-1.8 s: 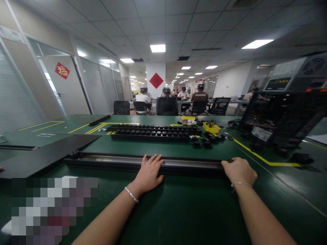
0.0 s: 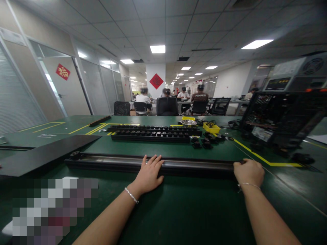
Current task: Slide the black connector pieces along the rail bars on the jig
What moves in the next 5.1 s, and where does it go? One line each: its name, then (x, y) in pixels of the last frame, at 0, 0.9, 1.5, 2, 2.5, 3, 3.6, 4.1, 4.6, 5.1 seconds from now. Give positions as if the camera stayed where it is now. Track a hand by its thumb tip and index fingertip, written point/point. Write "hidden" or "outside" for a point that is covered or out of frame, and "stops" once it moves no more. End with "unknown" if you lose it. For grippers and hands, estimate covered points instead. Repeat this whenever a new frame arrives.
black connector piece: (243, 163) (249, 163) (253, 164) (256, 164) (271, 168) (277, 176) (275, 182) stops
black connector piece: (75, 155) (75, 155) (75, 155) (75, 155) (75, 155) (75, 155) (75, 155) (80, 154) (81, 154) (84, 154)
right hand: (238, 162)/(242, 161) (244, 162)/(247, 161) (247, 162)/(250, 161) (250, 162)/(253, 161) (264, 167)/(267, 165) (268, 178)/(275, 173) (198, 160)/(195, 158) stops

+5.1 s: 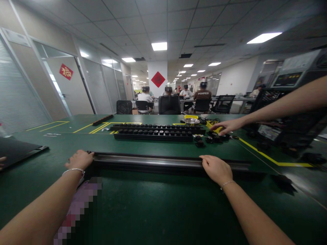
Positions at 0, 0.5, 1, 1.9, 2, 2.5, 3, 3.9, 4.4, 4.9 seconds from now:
black connector piece: (88, 153) (90, 154) (93, 154) (97, 155) (98, 155) (100, 155) (105, 155) (115, 156) (116, 155) (120, 156)

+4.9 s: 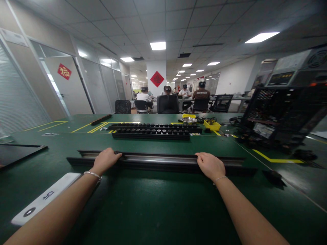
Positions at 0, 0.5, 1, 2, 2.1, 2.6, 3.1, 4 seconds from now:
black connector piece: (117, 153) (119, 154) (119, 154) (123, 155) (124, 155) (126, 154) (127, 155) (130, 155)
left hand: (121, 153)/(114, 156) (123, 154)/(116, 157) (123, 153)/(116, 155) (128, 154)/(121, 155) (128, 154)/(122, 155) (130, 154)/(124, 155) (131, 154)/(125, 155) (135, 154)/(129, 155)

